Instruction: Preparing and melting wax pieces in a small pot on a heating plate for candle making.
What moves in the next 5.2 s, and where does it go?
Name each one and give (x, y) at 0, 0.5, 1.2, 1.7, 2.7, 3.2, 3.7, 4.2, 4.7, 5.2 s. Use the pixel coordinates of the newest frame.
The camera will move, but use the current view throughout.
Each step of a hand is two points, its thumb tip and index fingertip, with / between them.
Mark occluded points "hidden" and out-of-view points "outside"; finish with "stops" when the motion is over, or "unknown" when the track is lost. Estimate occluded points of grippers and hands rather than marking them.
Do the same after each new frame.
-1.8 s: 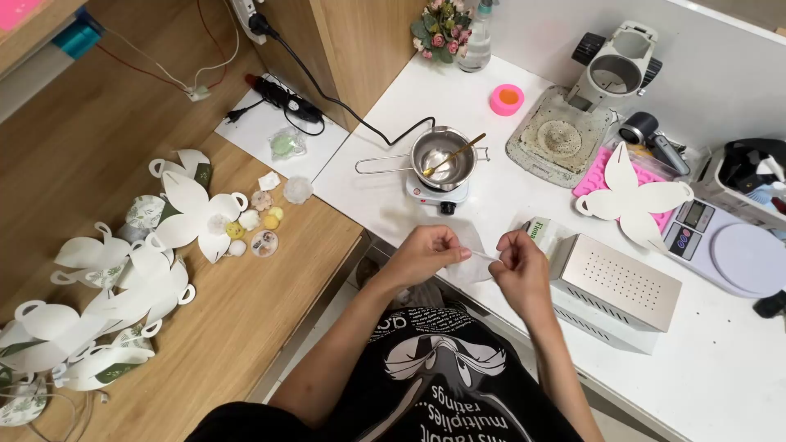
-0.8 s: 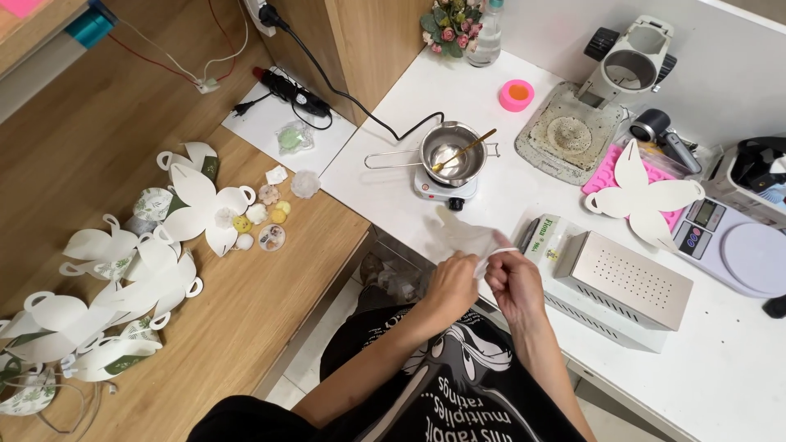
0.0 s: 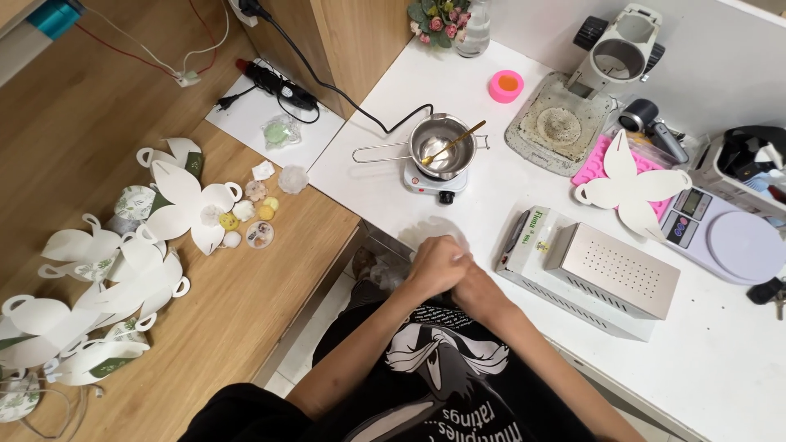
left hand: (470, 260)/(453, 271) (520, 293)/(520, 287) (472, 274)/(464, 279) (473, 272)/(476, 264) (448, 227)/(428, 221) (430, 221)/(427, 228) (494, 270)/(492, 268) (482, 267)/(483, 260) (473, 261)/(476, 263) (473, 276)/(474, 268)
right hand: (459, 282)/(446, 277) (433, 254)/(414, 235) (484, 234)/(469, 230) (503, 225)/(487, 224) (520, 230)/(468, 222) (513, 234)/(469, 217) (498, 233)/(479, 218) (498, 230)/(466, 221) (496, 232)/(470, 221) (517, 223)/(499, 209)

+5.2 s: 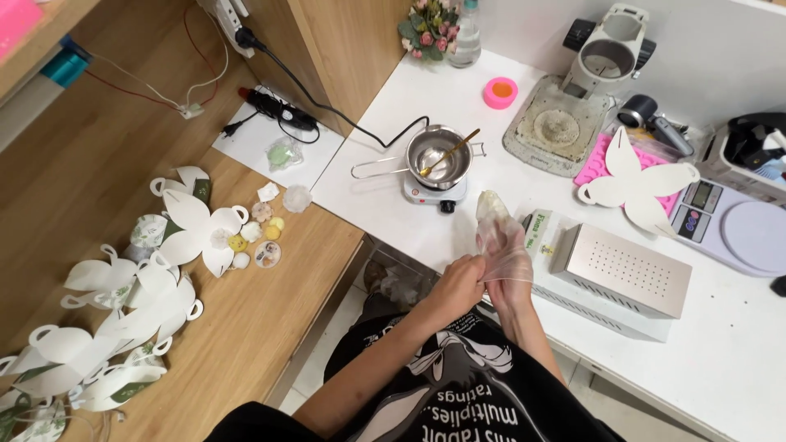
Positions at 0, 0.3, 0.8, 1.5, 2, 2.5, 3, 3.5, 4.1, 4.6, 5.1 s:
left hand: (477, 284)/(478, 276) (484, 281)/(486, 269) (441, 252)/(447, 261) (509, 288)/(498, 266) (479, 271)/(491, 251) (488, 278)/(493, 276) (480, 281)/(479, 280) (501, 299)/(499, 301) (488, 269)/(490, 267) (475, 262)/(479, 261) (497, 296)/(488, 293)
right hand: (516, 227)/(498, 215) (523, 230)/(509, 216) (525, 232)/(485, 215) (503, 226)/(472, 220) (472, 238)/(469, 229) (462, 252)/(449, 246) (480, 234)/(463, 229) (499, 221)/(477, 213) (510, 217)/(489, 210) (579, 206)/(526, 172) (585, 208)/(517, 170)

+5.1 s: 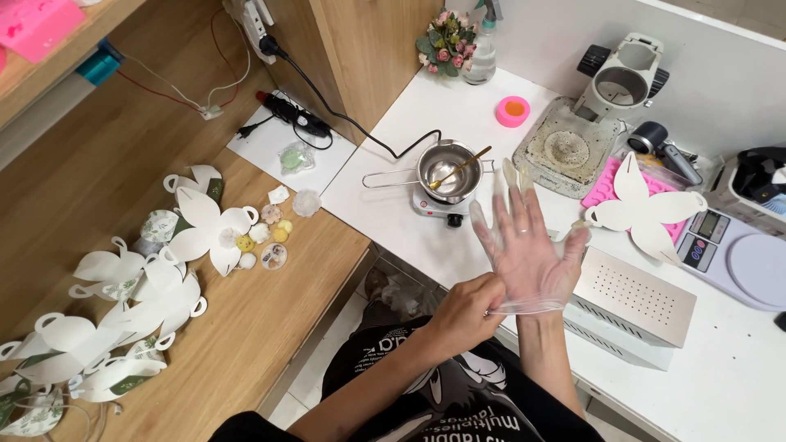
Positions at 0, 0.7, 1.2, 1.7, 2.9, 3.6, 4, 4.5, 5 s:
left hand: (502, 307)/(493, 303) (481, 283)/(479, 262) (497, 297)/(507, 292) (461, 279)/(463, 265) (493, 290)/(498, 289) (497, 284)/(500, 283) (481, 263)/(465, 262) (440, 208)/(422, 166) (407, 206)/(388, 194)
right hand: (594, 224)/(529, 184) (490, 215)/(462, 209) (450, 230)/(411, 245) (410, 239)/(427, 207) (438, 208)/(430, 212) (427, 207)/(435, 193) (527, 201)/(477, 180) (547, 196)/(551, 190) (491, 276)/(482, 270)

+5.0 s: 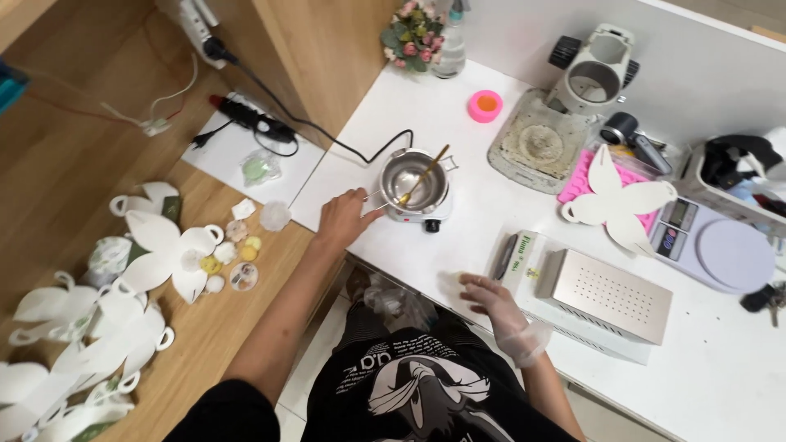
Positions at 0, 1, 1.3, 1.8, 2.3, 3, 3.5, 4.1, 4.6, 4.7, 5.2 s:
small steel pot with wire handle: (413, 182) (427, 179) (408, 185) (336, 212) (333, 198) stops
small white tissue: (243, 209) (243, 209) (243, 209) (243, 209) (256, 207) (438, 271) (449, 234) hidden hidden hidden hidden
left hand: (382, 215)/(362, 203) (392, 212)/(379, 197) (379, 231)/(365, 206) (328, 259)/(315, 248) (245, 211)/(240, 207) (433, 260)/(428, 262) (434, 225)/(435, 228) (424, 248)/(426, 253) (400, 284)/(405, 288) (393, 283)/(399, 288) (387, 287)/(392, 293)
right hand: (471, 287)/(463, 278) (585, 189)/(584, 188) (561, 201)/(555, 196) (535, 237)/(523, 226) (465, 291)/(459, 276) (443, 274)/(443, 271) (458, 239)/(459, 235) (488, 223)/(505, 187) (500, 204)/(508, 185) (510, 204)/(518, 200) (508, 212)/(526, 186)

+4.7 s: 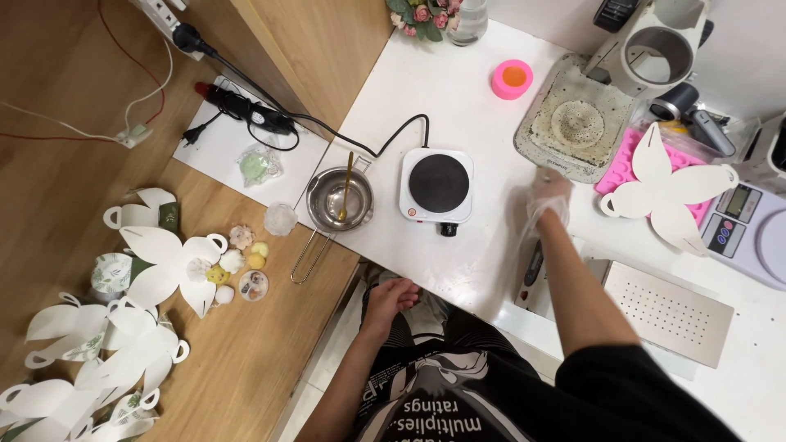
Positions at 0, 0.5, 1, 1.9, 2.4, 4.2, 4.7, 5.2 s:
translucent white wax flower: (199, 270) (199, 270) (199, 270) (199, 270) (199, 270) (199, 270) (197, 252) (195, 263)
left hand: (406, 281)/(412, 285) (400, 286)/(406, 291) (394, 287)/(400, 293) (384, 287)/(390, 290) (326, 257)/(296, 240) (280, 321)/(268, 314) (205, 264)/(184, 246) (212, 263)/(190, 261)
right hand: (533, 188)/(543, 182) (532, 199)/(553, 169) (543, 174)/(546, 170) (591, 334)/(599, 339) unknown

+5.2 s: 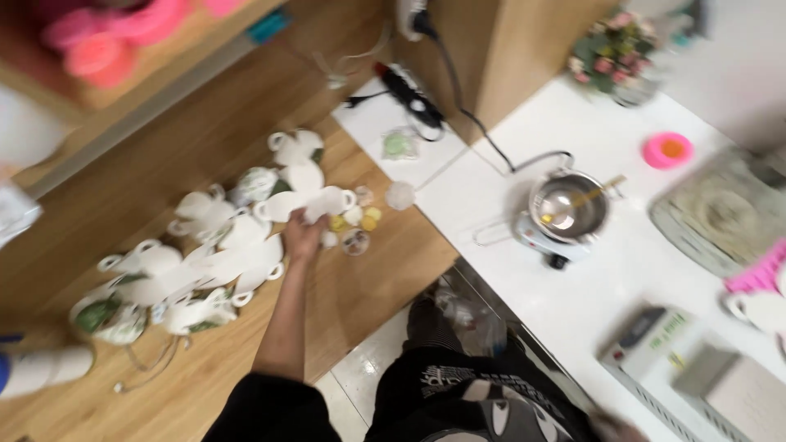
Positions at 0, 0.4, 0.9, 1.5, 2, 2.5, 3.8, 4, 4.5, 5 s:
translucent white wax flower: (314, 214) (386, 323) (430, 305) (531, 286) (558, 293) (572, 300) (569, 226) stops
left hand: (328, 220)/(308, 210) (392, 328)/(381, 316) (441, 319)/(428, 298) (516, 282)/(546, 284) (555, 302)/(565, 276) (573, 306)/(584, 287) (475, 327)/(473, 321) (475, 325)/(474, 319) (410, 242)/(407, 232) (413, 212)/(397, 184)

